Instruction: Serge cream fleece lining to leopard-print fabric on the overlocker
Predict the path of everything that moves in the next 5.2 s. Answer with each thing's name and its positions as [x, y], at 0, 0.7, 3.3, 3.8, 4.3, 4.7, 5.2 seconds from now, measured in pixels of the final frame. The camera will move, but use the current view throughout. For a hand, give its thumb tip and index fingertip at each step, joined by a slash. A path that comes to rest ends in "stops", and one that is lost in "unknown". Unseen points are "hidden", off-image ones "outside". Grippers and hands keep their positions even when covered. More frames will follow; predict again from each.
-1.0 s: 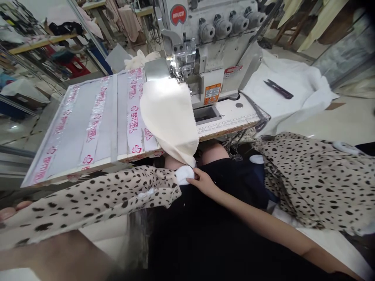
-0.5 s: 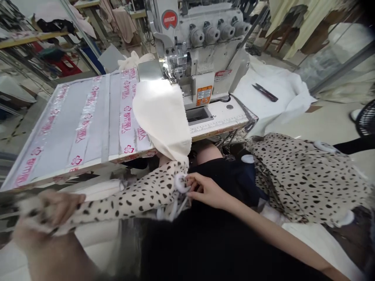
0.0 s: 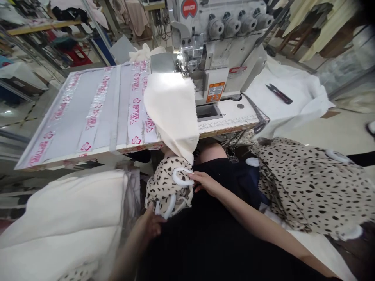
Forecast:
leopard-print fabric piece with white ears: [167, 186] [169, 173] [156, 189] [160, 194] [165, 201] [176, 197] [171, 196]
left hand: [155, 202]/[161, 213] [147, 191]/[149, 184] [158, 209]/[163, 207] unknown
right hand: [188, 175]/[188, 180] [199, 173]/[195, 175] unknown

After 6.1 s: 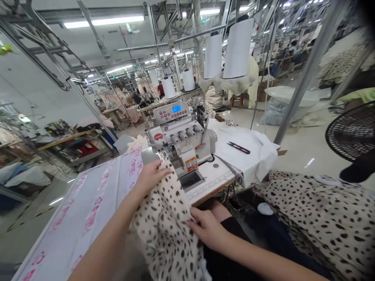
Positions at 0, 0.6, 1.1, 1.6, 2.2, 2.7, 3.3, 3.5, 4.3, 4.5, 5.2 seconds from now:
leopard-print fabric piece with white ears: [167, 226] [161, 206] [163, 203] [170, 208] [171, 203] [167, 196] [166, 194] [162, 191] [134, 200] [148, 192] [137, 185]
cream fleece lining piece: [166, 199] [166, 199] [166, 199] [166, 199] [166, 199] hidden hidden hidden [175, 186] [178, 192] [173, 198]
left hand: [168, 165]/[160, 168] [163, 169]/[160, 171] [162, 168]/[161, 168] [172, 178]/[171, 165] [171, 174]/[171, 161] [159, 168]/[154, 173] [157, 157]/[152, 162] [153, 153]/[152, 156] [113, 174]/[106, 174] [132, 180]/[121, 171] [109, 225]/[114, 219]
right hand: [182, 221]/[187, 226] [176, 219]/[181, 227] [176, 217]/[186, 223] [180, 213]/[192, 219] [182, 202]/[192, 206] [183, 206]/[198, 206] [181, 190]/[192, 199] [178, 181]/[187, 190] [176, 208]/[172, 195] [186, 214]/[182, 196] [167, 214]/[166, 202]

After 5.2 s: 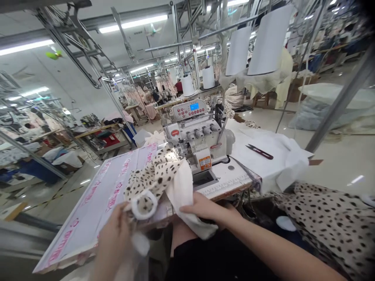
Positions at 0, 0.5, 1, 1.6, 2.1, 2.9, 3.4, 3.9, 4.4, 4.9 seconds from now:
leopard-print fabric piece with white ears: [152, 178] [152, 181] [150, 183] [162, 188] [167, 189] [166, 192] [166, 198] [169, 205] [174, 210] [174, 212]
cream fleece lining piece: [185, 195] [177, 212] [180, 211] [187, 210] [193, 213] [195, 219] [199, 232] [204, 235] [210, 242] [208, 238]
left hand: [127, 209]/[131, 205] [131, 198]/[130, 193] [127, 218]/[124, 226] [173, 232]/[169, 228] [177, 238]/[184, 231] [181, 252]/[183, 241] [186, 280]/[177, 258] outside outside outside
right hand: [178, 209]/[177, 197] [178, 226]/[174, 226] [184, 226]/[180, 224] [190, 234]/[189, 231] [193, 238]/[188, 231] [198, 274]/[199, 272] outside outside outside outside

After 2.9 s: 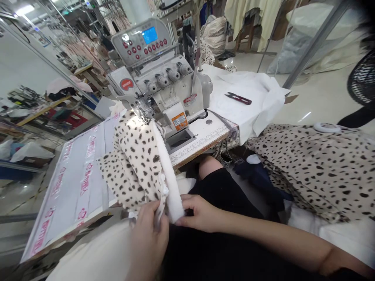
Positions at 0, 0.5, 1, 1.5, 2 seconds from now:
leopard-print fabric piece with white ears: [135, 164] [136, 170] [139, 177] [143, 182] [144, 183]
cream fleece lining piece: [172, 181] [176, 191] [180, 192] [185, 197] [182, 195]
left hand: [160, 213]/[161, 203] [168, 231]/[158, 218] [173, 245]/[169, 236] [179, 251]/[183, 241] [179, 254]/[183, 242]
right hand: [177, 225]/[178, 222] [184, 240]/[181, 234] [189, 253]/[189, 249] [192, 249]/[201, 253] [190, 240]/[203, 250]

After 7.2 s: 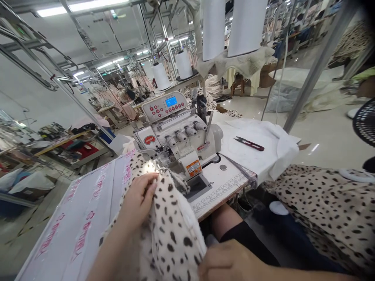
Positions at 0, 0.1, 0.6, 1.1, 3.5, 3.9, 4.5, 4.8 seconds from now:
leopard-print fabric piece with white ears: [161, 222] [160, 218] [158, 219] [159, 215] [146, 208] [154, 196] [161, 201] [161, 202]
cream fleece lining piece: [191, 222] [190, 217] [185, 210] [188, 210] [185, 243] [187, 239] [174, 186] [178, 191]
left hand: [155, 184]/[159, 177] [152, 175]/[154, 172] [141, 187]/[140, 187] [148, 179]/[143, 176] unknown
right hand: outside [199, 271]/[206, 279] [199, 277]/[195, 280] [201, 250]/[198, 264] [189, 220]/[190, 230] [186, 218]/[182, 222] [178, 221]/[176, 226] [182, 221]/[178, 229]

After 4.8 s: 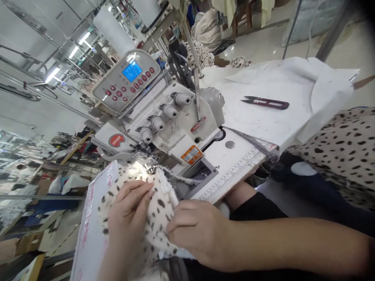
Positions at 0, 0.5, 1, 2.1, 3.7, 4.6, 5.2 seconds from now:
leopard-print fabric piece with white ears: [150, 217] [145, 212] [146, 215] [124, 198] [116, 198] [121, 194] [127, 200]
cream fleece lining piece: [171, 195] [186, 243] [190, 244] [179, 223] [180, 229] [183, 261] [190, 257]
left hand: [148, 193]/[153, 186] [147, 185]/[152, 180] [149, 195]/[150, 187] [140, 210]/[145, 208] [155, 194]/[153, 184] [140, 220]/[133, 206] [156, 219]/[163, 207]
right hand: [179, 237]/[176, 246] [179, 212]/[174, 225] [179, 207]/[169, 219] [172, 214]/[184, 212] [168, 197]/[170, 202] [140, 234]/[137, 230] [172, 223]/[175, 228]

